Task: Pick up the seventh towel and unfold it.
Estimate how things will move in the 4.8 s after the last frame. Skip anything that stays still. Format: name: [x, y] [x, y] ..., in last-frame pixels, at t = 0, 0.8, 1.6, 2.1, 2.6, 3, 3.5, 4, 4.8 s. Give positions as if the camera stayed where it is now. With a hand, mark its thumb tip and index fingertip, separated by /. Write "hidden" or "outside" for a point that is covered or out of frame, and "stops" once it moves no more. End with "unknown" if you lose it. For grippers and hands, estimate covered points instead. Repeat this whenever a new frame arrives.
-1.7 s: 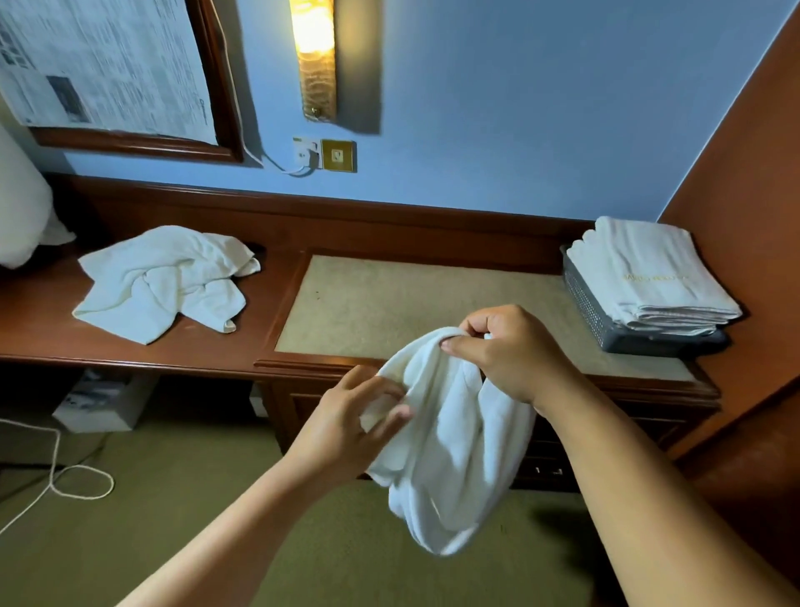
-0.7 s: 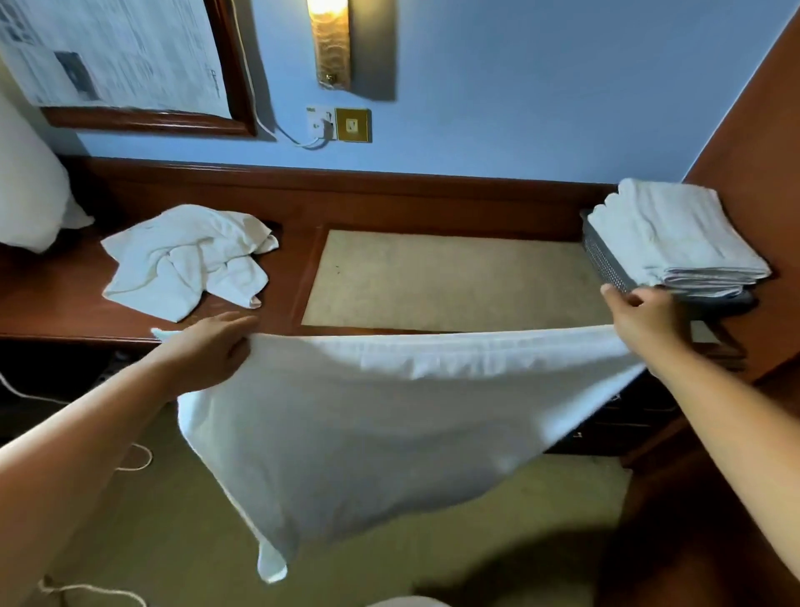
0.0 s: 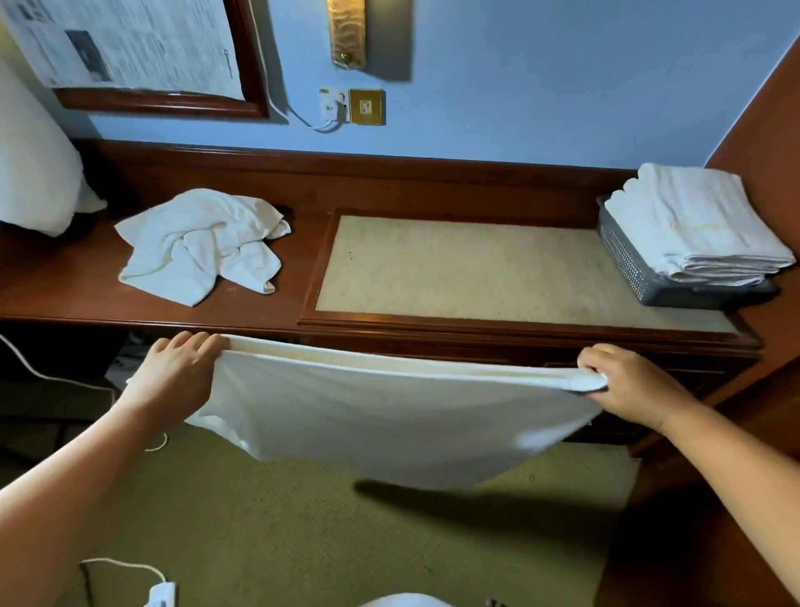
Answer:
white hotel towel with gold lettering: [388, 413] [397, 413] [525, 384] [541, 399] [565, 388] [628, 410] [601, 423] [613, 403] [610, 456]
left hand: [200, 365]/[214, 350] [260, 337]/[246, 333] [344, 329]/[335, 304] [353, 285]/[364, 283] [457, 316]/[473, 312] [622, 335]/[605, 344] [627, 313]/[595, 334] [584, 326]/[593, 320] [565, 359]/[514, 343]
right hand: [569, 392]/[595, 380] [612, 338]/[613, 339] [688, 353]/[690, 356] [685, 315]/[704, 319] [617, 350]/[623, 353] [626, 325]/[621, 292] [622, 403]/[608, 394] [658, 381]/[660, 371] [692, 386]/[682, 390]

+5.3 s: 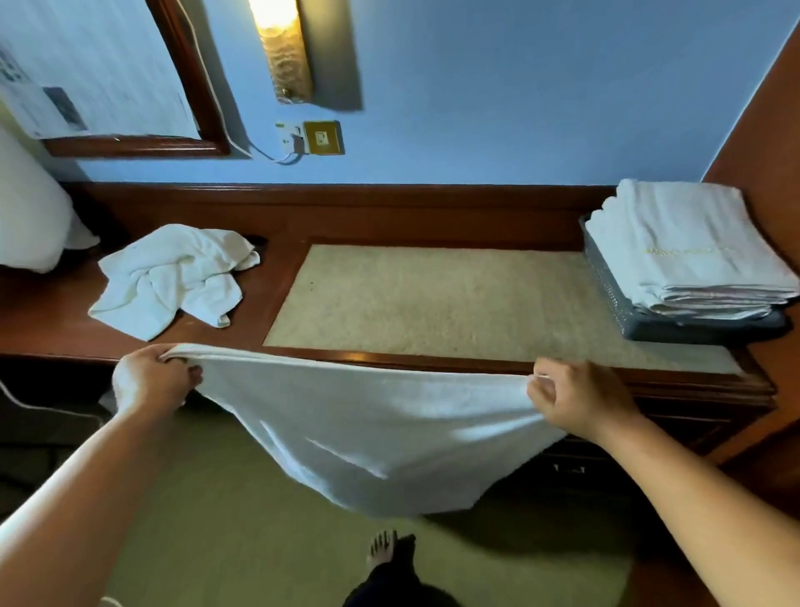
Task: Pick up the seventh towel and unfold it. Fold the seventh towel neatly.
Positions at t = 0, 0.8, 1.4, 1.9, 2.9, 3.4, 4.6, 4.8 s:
white hotel towel with gold lettering: [381, 426] [394, 275] [411, 265] [412, 287] [420, 287] [419, 286] [420, 279] [423, 276]
left hand: [187, 370]/[195, 352] [280, 208]/[287, 205] [312, 204]/[315, 201] [382, 278]/[389, 275] [447, 350]/[457, 340] [447, 355]/[456, 346] [440, 355]/[453, 356] [446, 354]/[461, 351]
right hand: [538, 383]/[554, 393] [501, 211]/[521, 203] [501, 215]/[513, 207] [445, 274]/[444, 271] [522, 358]/[534, 353] [492, 371]/[480, 357] [488, 378]/[487, 388] [510, 372]/[498, 377]

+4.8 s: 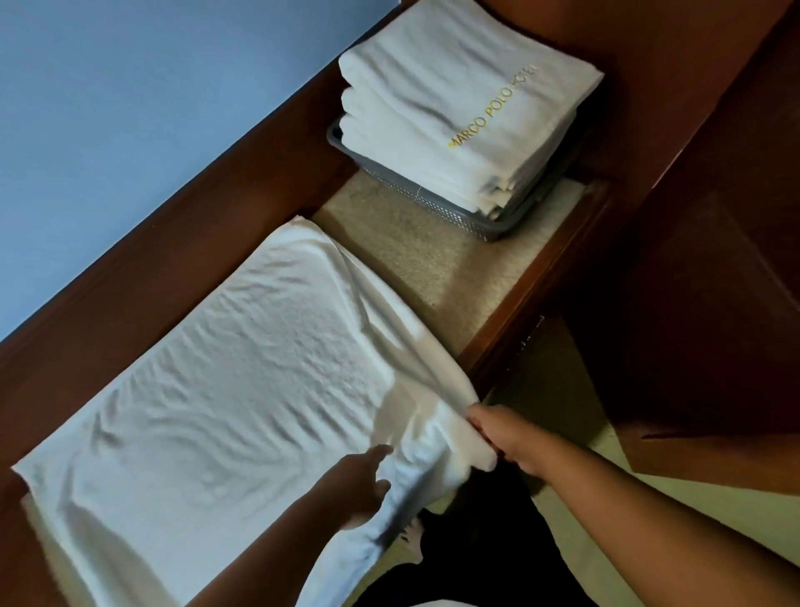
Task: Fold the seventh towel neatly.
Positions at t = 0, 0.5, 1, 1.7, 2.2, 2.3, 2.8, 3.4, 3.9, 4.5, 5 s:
white hotel towel with gold lettering: [250, 419] [257, 415] [270, 416] [274, 406] [248, 416] [244, 417] [270, 408] [265, 404] [278, 434] [231, 480] [224, 498]
left hand: [387, 475]/[390, 438] [380, 464]/[383, 413] [378, 454]/[385, 412] [382, 445]/[380, 409] [359, 421]/[355, 390] [347, 426]/[341, 394] [268, 394]/[247, 360] [283, 387]/[263, 360] [267, 573]/[217, 556] outside outside
right hand: [465, 416]/[461, 435] [488, 389]/[491, 383] [548, 414]/[526, 400] [552, 404]/[558, 402] [469, 378]/[467, 351] [443, 360]/[446, 341] [320, 260]/[336, 256] [364, 285]/[363, 260] [365, 432]/[336, 413] outside outside

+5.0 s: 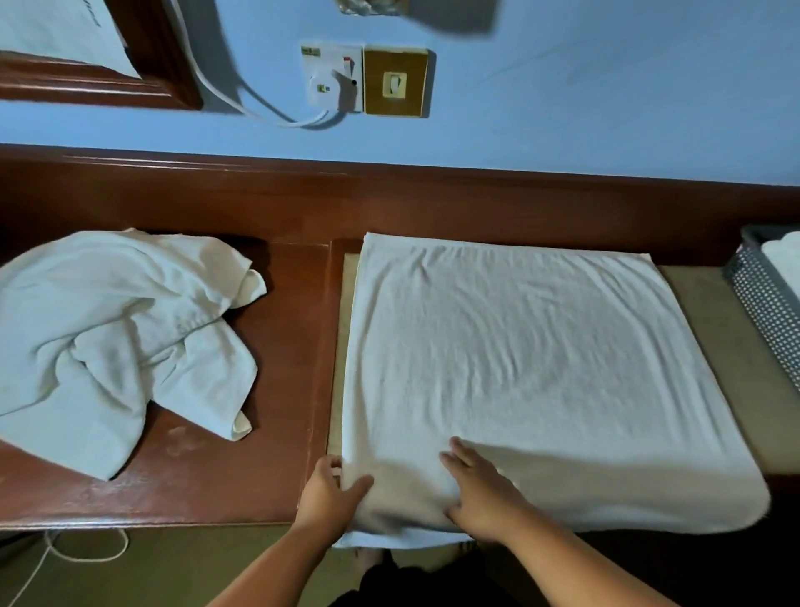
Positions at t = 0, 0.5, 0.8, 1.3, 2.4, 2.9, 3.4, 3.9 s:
white hotel towel with gold lettering: [531, 388] [523, 382] [512, 376] [583, 381] [607, 413] [616, 388] [594, 355] [582, 352]
left hand: [371, 475]/[345, 464] [370, 514]/[358, 503] [377, 539]/[363, 521] [583, 587]/[582, 525] [513, 586]/[499, 580] [522, 509]/[511, 461] [489, 402]/[484, 358] [486, 269]/[456, 253]
right hand: [450, 503]/[443, 447] [384, 452]/[339, 435] [391, 445]/[371, 443] [612, 463]/[601, 459] [626, 583]/[622, 576] [595, 520]/[587, 474] [524, 357]/[526, 337] [526, 270]/[540, 249]

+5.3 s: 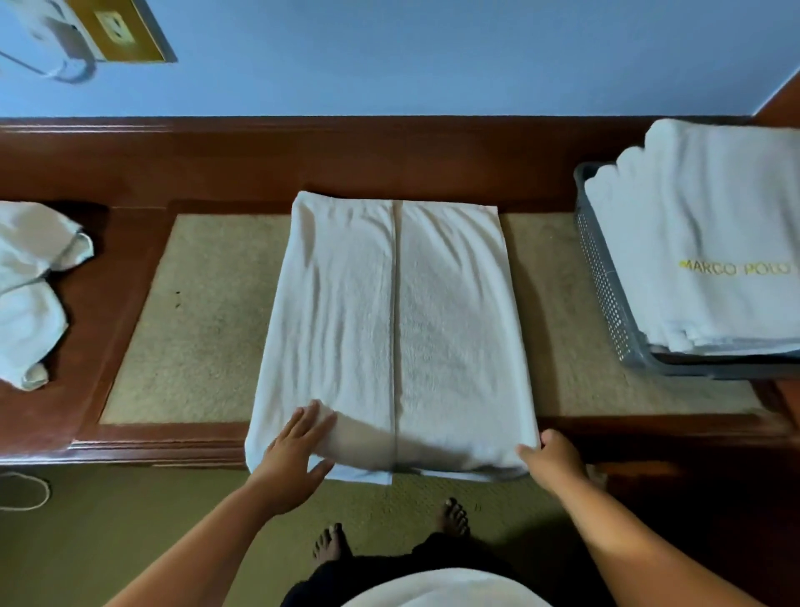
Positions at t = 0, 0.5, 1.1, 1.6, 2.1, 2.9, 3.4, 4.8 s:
white hotel towel with gold lettering: [394, 338] [385, 347] [321, 354] [328, 342] [335, 331] [342, 279] [337, 294] [313, 458]
left hand: [330, 460]/[332, 412] [289, 465]/[298, 444] [227, 472]/[237, 457] [272, 441]/[277, 405] [327, 460]/[325, 426] [328, 223]/[316, 199] [308, 274]/[293, 252] [253, 594]/[250, 568]
right hand: [517, 451]/[532, 452] [496, 449]/[512, 440] [299, 483]/[294, 439] [366, 481]/[357, 425] [370, 438]/[376, 398] [365, 224]/[387, 201] [368, 281]/[382, 245] [377, 557]/[403, 554]

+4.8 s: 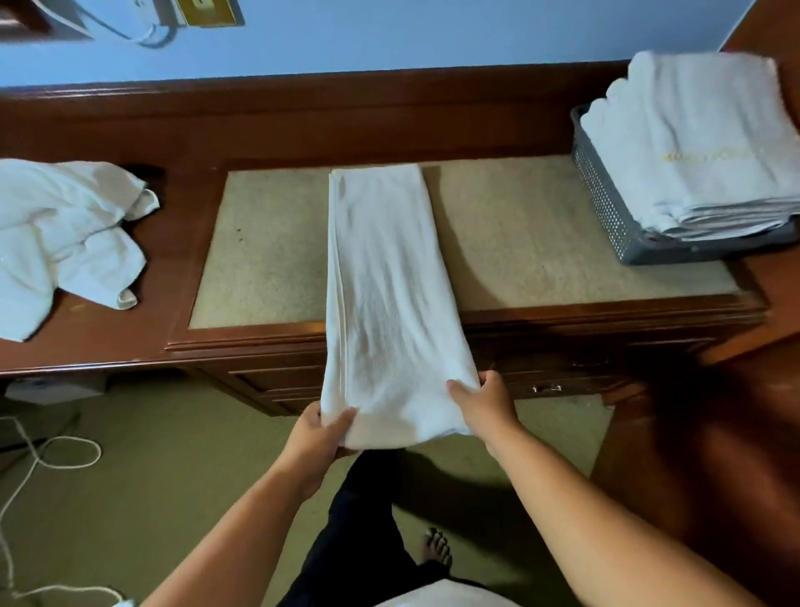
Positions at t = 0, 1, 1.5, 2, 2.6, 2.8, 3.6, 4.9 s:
white hotel towel with gold lettering: [390, 313] [394, 392] [375, 284] [371, 259] [385, 276] [389, 285] [362, 139] [372, 217]
left hand: [356, 410]/[346, 405] [353, 506]/[345, 445] [330, 306]/[323, 300] [331, 203]/[327, 214] [338, 211]/[331, 221] [351, 222]/[327, 228] [321, 193]/[312, 167] [328, 249]/[311, 248]
right hand: [449, 381]/[468, 382] [542, 446]/[515, 386] [490, 282]/[482, 256] [434, 202]/[435, 209] [426, 206]/[436, 218] [420, 217]/[431, 218] [421, 202]/[425, 169] [402, 250]/[424, 249]

